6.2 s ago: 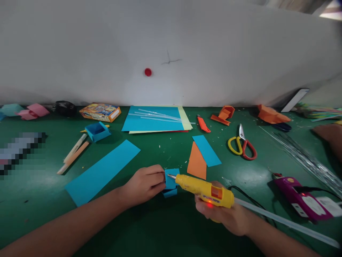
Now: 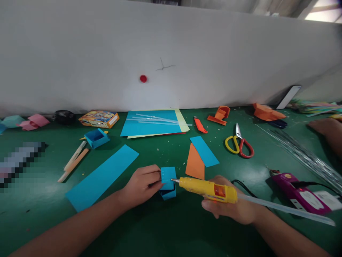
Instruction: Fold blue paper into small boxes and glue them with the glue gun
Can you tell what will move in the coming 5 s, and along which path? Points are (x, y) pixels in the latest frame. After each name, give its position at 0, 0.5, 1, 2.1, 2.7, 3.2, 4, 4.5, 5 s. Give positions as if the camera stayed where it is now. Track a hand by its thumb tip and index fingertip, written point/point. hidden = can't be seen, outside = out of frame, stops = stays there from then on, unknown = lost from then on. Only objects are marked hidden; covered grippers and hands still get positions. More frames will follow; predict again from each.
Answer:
yellow hot glue gun: (209, 191) (210, 191) (212, 189) (214, 185) (209, 186) (206, 186) stops
left hand: (165, 179)/(162, 185) (165, 179)/(163, 183) (165, 179)/(163, 184) (165, 180)/(162, 184) (166, 182)/(163, 187) (168, 188)/(162, 191) stops
right hand: (201, 209)/(213, 211) (203, 210)/(219, 211) (204, 209)/(219, 208) (207, 201)/(200, 198) (204, 199)/(201, 197) (199, 197)/(199, 197) (199, 199)/(205, 200) (199, 198)/(204, 200) (199, 198)/(202, 199)

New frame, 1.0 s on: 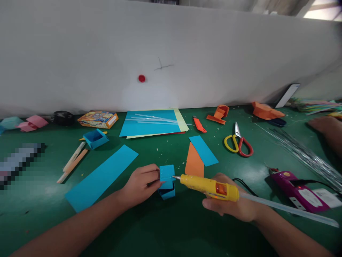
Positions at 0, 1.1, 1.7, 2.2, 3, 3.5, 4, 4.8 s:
yellow hot glue gun: (211, 188) (212, 184) (208, 185) (205, 185) stops
left hand: (164, 179)/(162, 183) (164, 179)/(161, 184) (165, 182)/(162, 187) (167, 187)/(162, 190) stops
right hand: (203, 208)/(218, 207) (206, 200)/(199, 198) (203, 198)/(200, 196) (198, 196)/(198, 197) (198, 198)/(204, 199) (198, 198)/(203, 200) (198, 197)/(201, 198) (197, 196)/(201, 197)

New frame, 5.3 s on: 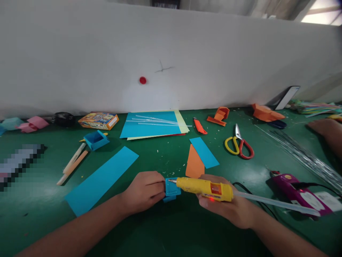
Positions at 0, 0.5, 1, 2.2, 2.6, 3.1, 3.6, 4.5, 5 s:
yellow hot glue gun: (206, 188) (206, 188) (206, 187) (209, 185) (209, 185) (210, 183) stops
right hand: (198, 199)/(203, 200) (199, 200)/(204, 201) (200, 199)/(206, 200) (203, 197)/(207, 198) (203, 197)/(205, 197) (204, 195)/(203, 194) (203, 195)/(203, 194) (205, 195)/(208, 197) (206, 195)/(207, 195)

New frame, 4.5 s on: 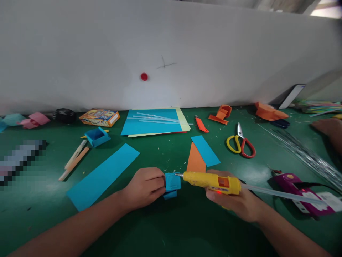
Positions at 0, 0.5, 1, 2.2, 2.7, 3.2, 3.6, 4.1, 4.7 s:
right hand: (205, 193)/(209, 194) (207, 193)/(208, 193) (209, 194)/(209, 194) (209, 194)/(215, 197) (210, 194)/(213, 197) (210, 193)/(210, 194) (209, 194)/(214, 196) (210, 197)/(218, 198) (209, 198)/(215, 199)

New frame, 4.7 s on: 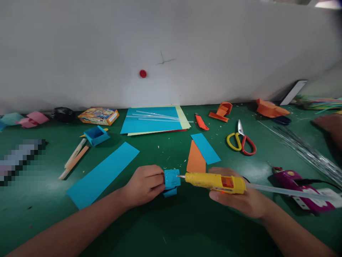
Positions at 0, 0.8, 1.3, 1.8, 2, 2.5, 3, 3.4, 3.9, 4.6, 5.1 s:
yellow hot glue gun: (215, 183) (215, 185) (216, 187) (217, 182) (214, 185) (213, 185) (209, 185) (208, 186) (208, 185) (209, 185) (213, 184)
right hand: (209, 195)/(216, 197) (210, 197)/(219, 198) (210, 199)/(223, 199) (211, 196)/(216, 196) (208, 198)/(213, 198) (207, 197)/(212, 198) (202, 197)/(208, 200) (201, 197)/(209, 200) (201, 196)/(211, 199) (201, 195)/(209, 197) (205, 195)/(216, 198)

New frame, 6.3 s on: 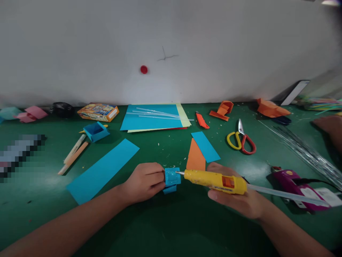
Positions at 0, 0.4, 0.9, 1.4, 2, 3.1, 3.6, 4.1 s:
right hand: (207, 192)/(219, 196) (208, 194)/(217, 196) (211, 196)/(208, 196) (205, 197)/(209, 198) (204, 198)/(214, 200) (208, 195)/(209, 198) (206, 200)/(215, 201) (207, 196)/(220, 200)

